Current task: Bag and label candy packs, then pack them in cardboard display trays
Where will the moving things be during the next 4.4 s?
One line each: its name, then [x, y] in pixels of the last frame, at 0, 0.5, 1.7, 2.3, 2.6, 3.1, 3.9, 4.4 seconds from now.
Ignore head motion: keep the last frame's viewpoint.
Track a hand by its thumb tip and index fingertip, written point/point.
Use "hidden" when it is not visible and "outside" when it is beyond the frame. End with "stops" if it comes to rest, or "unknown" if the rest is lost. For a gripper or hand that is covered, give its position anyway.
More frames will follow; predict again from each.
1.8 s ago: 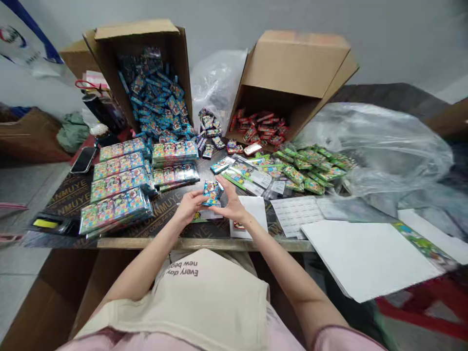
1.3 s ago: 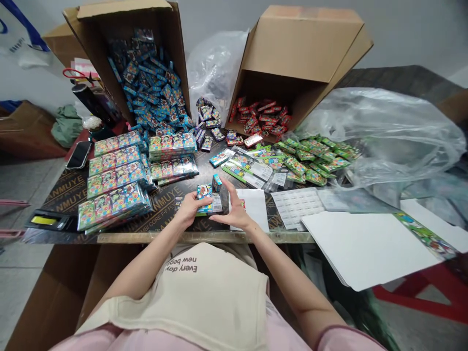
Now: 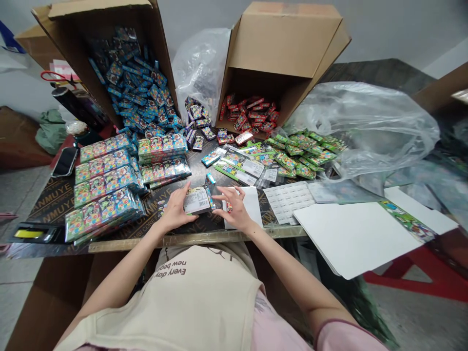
purple candy packs: [197, 142] [198, 139] [198, 158] [203, 198] [204, 206] [220, 199] [226, 198] [216, 207]
left hand: [196, 214]/[191, 180] [203, 220]/[204, 195] [195, 177]/[194, 172] [198, 192]/[201, 191] [203, 204]/[203, 200] [206, 213]/[202, 196] [209, 210]/[204, 195] [200, 221]/[198, 188]
right hand: [213, 210]/[213, 190] [196, 141]/[203, 134] [207, 159]/[213, 154] [204, 217]/[208, 179] [203, 218]/[195, 192] [217, 210]/[222, 186] [221, 209]/[224, 184] [214, 222]/[211, 193]

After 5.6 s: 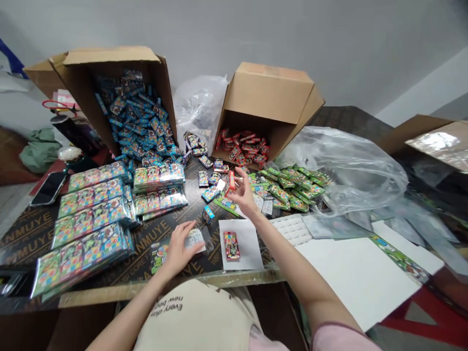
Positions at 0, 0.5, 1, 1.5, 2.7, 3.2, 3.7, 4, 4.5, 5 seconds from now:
clear bag with printed card: [180, 250] [181, 256] [178, 251] [184, 248] [172, 260] [178, 248] [182, 247] [199, 246] [197, 252] [198, 253]
red candy packs: [232, 181] [195, 235] [214, 242] [213, 244] hidden hidden hidden hidden hidden hidden
green candy packs: hidden hidden hidden hidden [206, 244] [217, 245] [204, 234] [203, 217] hidden hidden
left hand: [202, 240]/[198, 223] [200, 234]/[195, 228] [200, 248]/[192, 219] [189, 261]/[190, 224] [203, 239]/[204, 241] [193, 262]/[191, 228] [194, 253]/[188, 219] [196, 235]/[191, 226] [187, 227]/[189, 226] [191, 233]/[191, 230]
right hand: [225, 192]/[236, 168] [209, 268]/[210, 257] [211, 257]/[208, 229] [209, 265]/[207, 224] [218, 249]/[211, 241] [211, 258]/[211, 229] [207, 251]/[214, 214] [215, 212]/[214, 206] [210, 220]/[212, 208] [206, 226]/[208, 221]

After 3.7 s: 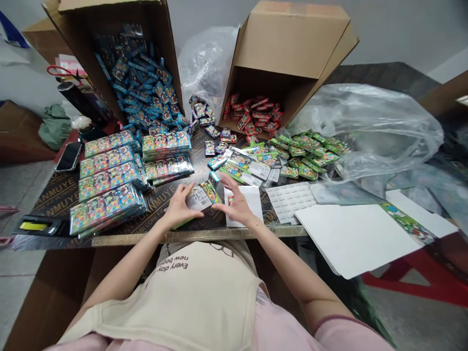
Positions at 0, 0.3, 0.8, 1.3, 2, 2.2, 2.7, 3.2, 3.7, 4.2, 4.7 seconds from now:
clear bag with printed card: [190, 205] [205, 202] [204, 206] [205, 205] [208, 209] [209, 208] [211, 210] [209, 211] [210, 210] [208, 210] [205, 211]
green candy packs: [211, 192] [209, 177] hidden hidden hidden hidden hidden hidden hidden hidden hidden
left hand: [201, 209]/[195, 182] [203, 193]/[198, 187] [195, 185]/[197, 186] [198, 189]/[198, 187] [204, 191]/[201, 192] [203, 191]/[200, 191] [204, 197]/[216, 195] [206, 198]/[217, 196] [206, 197]/[217, 193] [206, 196]/[205, 199] [207, 196]/[202, 198]
right hand: [213, 205]/[220, 175] [221, 171]/[221, 169] [216, 179]/[219, 170] [212, 183]/[215, 180] [214, 188]/[214, 191] [215, 187]/[215, 191] [234, 192]/[230, 181] [254, 186]/[255, 187] [254, 190]/[252, 194] [224, 184]/[229, 186] [202, 191]/[210, 193]

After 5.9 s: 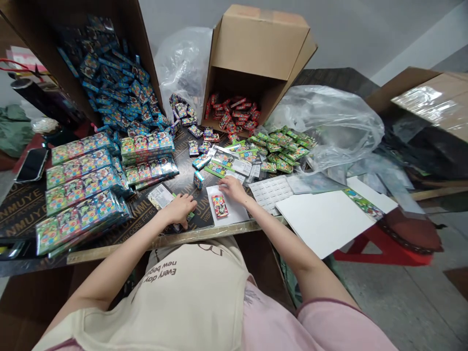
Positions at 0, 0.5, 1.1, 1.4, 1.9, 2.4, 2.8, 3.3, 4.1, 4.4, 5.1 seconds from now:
clear bag with printed card: [171, 206] [163, 208] [183, 213] [181, 214] [176, 217] [169, 218] [172, 217] [158, 176] [151, 168] stops
clear bag with printed card: hidden hidden hidden hidden hidden hidden hidden hidden [239, 158] [239, 158] [187, 200]
left hand: [187, 227]/[192, 211] [172, 222]/[183, 208] [185, 195]/[190, 189] [183, 198]/[186, 193] [183, 199]/[181, 200] [184, 200]/[178, 202] [186, 197]/[179, 197] [165, 181]/[169, 167] [176, 183]/[173, 170] [180, 190]/[177, 178] [173, 193]/[202, 187]
right hand: [221, 188]/[218, 187] [227, 179]/[226, 177] [196, 190]/[197, 181] [197, 196]/[192, 193] [182, 188]/[190, 189] [176, 196]/[187, 194] [176, 196]/[184, 185] [224, 166]/[225, 161] [227, 166]/[235, 156] [232, 166]/[241, 153] [189, 197]/[203, 185]

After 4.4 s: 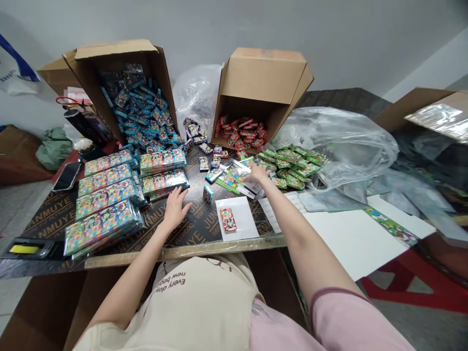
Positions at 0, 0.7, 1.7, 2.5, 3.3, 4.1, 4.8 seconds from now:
clear bag with printed card: [247, 175] [194, 210] [186, 224] [185, 209] [193, 218] [193, 221] [197, 220]
left hand: [190, 203]/[188, 191] [185, 203]/[211, 200] [199, 231]/[204, 216] [186, 204]/[187, 209] [188, 199]/[194, 202] [191, 211]/[191, 213] [191, 222]/[200, 216]
right hand: [240, 182]/[250, 169] [199, 209]/[213, 197] [198, 229]/[195, 209] [195, 224]/[191, 209] [212, 195]/[199, 199] [204, 211]/[200, 210] [208, 216]/[204, 214]

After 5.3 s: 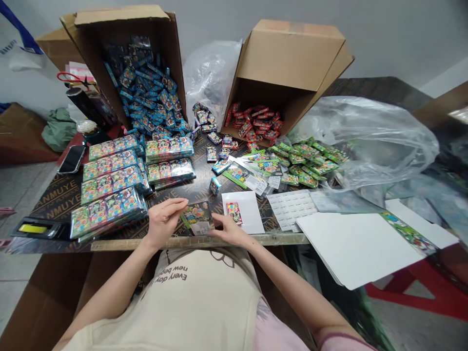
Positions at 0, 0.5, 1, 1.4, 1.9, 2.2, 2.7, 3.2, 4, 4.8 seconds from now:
blue candy packs: [215, 185] [214, 183] [200, 199] [199, 198] [205, 207] [209, 201] [219, 208] [212, 201] hidden hidden
clear bag with printed card: [196, 217] [184, 215] [178, 215] [178, 215] [178, 215] [178, 215] [186, 212] [187, 204] [185, 198] [185, 198]
purple candy packs: [211, 154] [211, 154] [211, 154] [211, 154] [211, 154] [211, 154] [211, 154] [211, 154] [211, 152] [218, 192]
left hand: [186, 207]/[190, 205] [166, 201]/[167, 199] [202, 205]/[199, 198] [197, 201]/[194, 201] [206, 210]/[205, 212] [203, 205]/[207, 208] [194, 224]/[200, 195] [194, 217]/[194, 185] [213, 217]/[212, 192] [202, 211]/[193, 180]
right hand: [206, 231]/[203, 217] [208, 190]/[212, 176] [210, 194]/[208, 180] [211, 193]/[209, 181] [205, 198]/[204, 190] [210, 210]/[212, 187] [217, 219]/[217, 199] [213, 213]/[219, 187] [209, 162]/[208, 146] [219, 203]/[220, 180]

